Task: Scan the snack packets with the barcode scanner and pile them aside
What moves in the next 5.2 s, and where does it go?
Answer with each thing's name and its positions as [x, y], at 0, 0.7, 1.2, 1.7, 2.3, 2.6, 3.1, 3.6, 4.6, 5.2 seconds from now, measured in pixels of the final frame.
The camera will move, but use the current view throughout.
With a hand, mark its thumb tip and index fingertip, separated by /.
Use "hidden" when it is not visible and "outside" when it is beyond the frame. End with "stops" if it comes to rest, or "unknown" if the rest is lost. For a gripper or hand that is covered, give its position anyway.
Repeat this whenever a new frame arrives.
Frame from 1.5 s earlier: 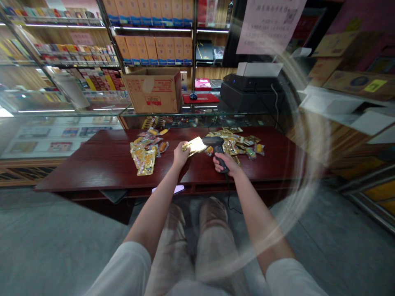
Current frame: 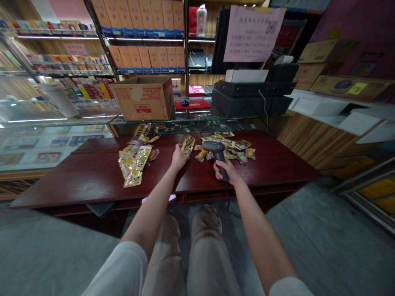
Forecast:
black handheld barcode scanner: [218, 155] [218, 156] [227, 153] [232, 142] [251, 143] [240, 145] [215, 150] [227, 146] [241, 148] [228, 147]
gold foil snack packet: [188, 146] [186, 141] [147, 150] [145, 153] stops
gold foil snack packet: hidden hidden hidden hidden [202, 148] [196, 150] [192, 145] [175, 137] [165, 154] [165, 154]
gold foil snack packet: hidden hidden hidden hidden hidden hidden hidden hidden [215, 145] [204, 139]
left hand: [189, 155]/[184, 145] [187, 153]/[187, 141] [158, 154]/[154, 150] [202, 155]/[198, 149] [204, 155]/[203, 150] [195, 153]/[188, 138] [191, 148]/[192, 141] [174, 139]/[175, 134] [206, 144]/[204, 137] [201, 146]/[199, 140]
right hand: [215, 161]/[216, 161] [215, 163]/[216, 163] [222, 156]/[225, 159] [228, 144]/[228, 148] [248, 144]/[244, 142] [236, 146]/[233, 146] [213, 154]/[211, 153] [224, 151]/[227, 153] [238, 149]/[233, 148] [225, 147]/[226, 150]

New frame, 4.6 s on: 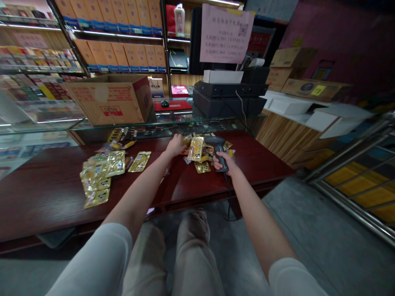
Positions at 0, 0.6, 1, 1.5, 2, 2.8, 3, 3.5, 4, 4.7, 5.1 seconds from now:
black handheld barcode scanner: [219, 150] [206, 152] [213, 151] [218, 151] [219, 153] [197, 155] [198, 155] [191, 155] [196, 160] [195, 160] [196, 149]
gold foil snack packet: [196, 148] [182, 143] [149, 149] [136, 158] [136, 158] [136, 158] hidden hidden hidden hidden hidden
gold foil snack packet: hidden hidden hidden [188, 142] [188, 143] [156, 141] [141, 148] [139, 156] stops
clear packet with yellow snack: [160, 169] [160, 169] [160, 169] [160, 169] [160, 169] [160, 169] [160, 169] [161, 169] [170, 151] [157, 151] [119, 147]
left hand: [186, 148]/[183, 140] [180, 151]/[177, 144] [149, 155]/[147, 148] [188, 153]/[183, 149] [188, 145]/[191, 149] [154, 146]/[157, 146] [141, 152]/[140, 149] [163, 171]/[162, 167] [172, 147]/[173, 150] [156, 154]/[157, 150] [137, 153]/[136, 147]
right hand: [216, 153]/[212, 151] [202, 151]/[204, 155] [209, 150]/[211, 154] [214, 150]/[212, 150] [215, 153]/[213, 154] [192, 155]/[196, 159] [194, 155]/[197, 159] [186, 155]/[189, 158] [192, 161]/[191, 162] [190, 160]/[192, 163] [189, 146]/[192, 151]

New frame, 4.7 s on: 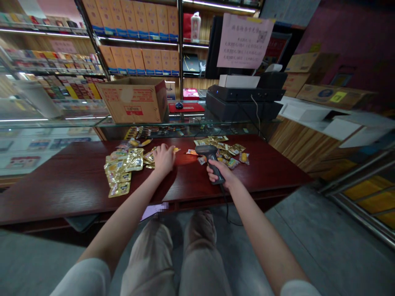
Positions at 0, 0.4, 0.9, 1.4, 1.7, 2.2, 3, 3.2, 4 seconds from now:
black handheld barcode scanner: [212, 160] [212, 150] [225, 152] [204, 156] [195, 160] [213, 153] [222, 146] [220, 146] [216, 150]
clear packet with yellow snack: [174, 150] [141, 144] hidden hidden hidden hidden hidden hidden hidden
small orange snack packet: [192, 152] [192, 152] [193, 145] [177, 146] [172, 149] [146, 148] [149, 158] stops
gold foil snack packet: hidden hidden hidden hidden hidden [196, 143] [196, 141] [191, 142] [184, 139]
left hand: [173, 153]/[173, 149] [155, 150]/[154, 145] [191, 147]/[191, 152] [177, 146]/[178, 148] [172, 149]/[175, 149] [158, 149]/[157, 149] [199, 143]/[195, 144] [194, 148]/[190, 143] [185, 140]/[183, 137]
right hand: [207, 160]/[208, 163] [206, 146]/[209, 151] [221, 150]/[222, 154] [201, 157]/[199, 157] [191, 161]/[190, 162] [208, 149]/[210, 154] [219, 142]/[218, 146] [217, 143]/[218, 148] [213, 151]/[215, 153]

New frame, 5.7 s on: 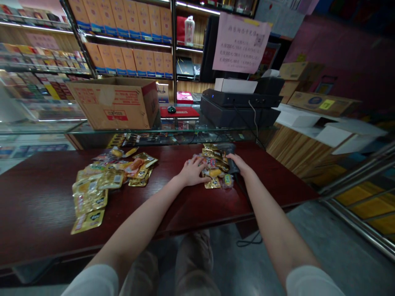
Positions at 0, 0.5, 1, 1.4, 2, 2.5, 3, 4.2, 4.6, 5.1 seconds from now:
black handheld barcode scanner: hidden [216, 150] [201, 158] [198, 158] [196, 159] [198, 159] [210, 155] [199, 160] [202, 157] [223, 153]
clear packet with yellow snack and green label: [199, 169] [185, 166] [163, 150] [158, 150] [160, 152] [161, 151] [135, 150] hidden hidden hidden
orange snack packet with clear edges: [201, 162] [187, 161] [187, 161] [187, 161] [187, 161] [187, 161] [187, 161] [168, 155] [161, 149] [143, 157]
left hand: [210, 181]/[209, 167] [184, 172]/[186, 161] [166, 150]/[165, 151] [155, 143]/[164, 149] [166, 150]/[159, 153] [164, 149]/[159, 144] [149, 155]/[147, 141] [167, 150]/[165, 151] [162, 150]/[161, 144] [167, 155]/[169, 149]

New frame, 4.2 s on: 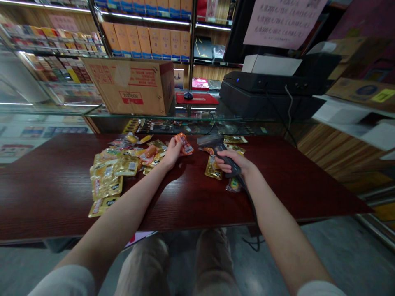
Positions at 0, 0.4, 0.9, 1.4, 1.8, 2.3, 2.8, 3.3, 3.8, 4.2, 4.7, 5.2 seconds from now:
black handheld barcode scanner: [222, 153] [225, 149] [249, 147] [252, 150] [225, 150] [227, 151] [261, 152] [255, 151] [226, 155] [229, 150] [250, 154] [246, 155]
orange snack packet with clear edges: [184, 145] [177, 137] [157, 145] [157, 145] hidden hidden hidden hidden hidden hidden hidden hidden
gold foil snack packet: [215, 146] [215, 146] [215, 146] [215, 140] [183, 138] [178, 141] [163, 144] stops
small reddish snack packet: hidden hidden hidden hidden [207, 148] [207, 148] [207, 148] [206, 136] [187, 146] [186, 145] hidden hidden
left hand: [183, 139]/[181, 140] [179, 138]/[178, 132] [184, 144]/[185, 138] [212, 143]/[207, 134] [183, 142]/[176, 135] [178, 145]/[172, 135] [189, 146]/[192, 135] [206, 136]/[205, 144] [190, 146]/[189, 148] [185, 148]/[188, 147] [194, 152]/[193, 142] [213, 160]/[207, 157]
right hand: [216, 154]/[215, 154] [220, 151]/[221, 152] [244, 138]/[243, 139] [246, 139]/[243, 140] [219, 146]/[218, 148] [222, 148]/[218, 148] [252, 144]/[251, 144] [247, 143]/[247, 145] [220, 152]/[215, 150] [224, 149]/[219, 149] [243, 147]/[244, 150] [239, 150]/[239, 151]

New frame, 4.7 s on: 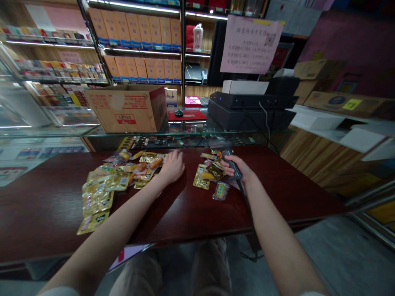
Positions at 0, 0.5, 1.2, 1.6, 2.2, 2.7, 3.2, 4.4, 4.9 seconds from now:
black handheld barcode scanner: [231, 163] [228, 164] [228, 164] [227, 163] [219, 166] [228, 161] [231, 162] [224, 166] [220, 167]
gold foil snack packet: [202, 178] [202, 178] [201, 178] [189, 161] [186, 159] [167, 152] [142, 155] stops
clear packet with yellow snack and green label: [207, 175] [207, 175] [207, 175] [207, 175] [207, 175] [207, 175] [207, 175] [191, 157] [187, 157]
left hand: [183, 164]/[182, 155] [202, 171]/[197, 168] [203, 170]/[200, 168] [184, 150]/[182, 150] [177, 149]/[189, 148] [168, 149]/[165, 144] [166, 157]/[170, 159] [187, 153]/[188, 156] [188, 155]/[190, 155]
right hand: [223, 157]/[225, 159] [221, 160]/[222, 161] [221, 161]/[222, 161] [220, 161]/[222, 162] [213, 166]/[219, 171] [222, 159]/[224, 162] [224, 157]/[226, 161] [219, 165]/[221, 166] [216, 170]/[221, 173]

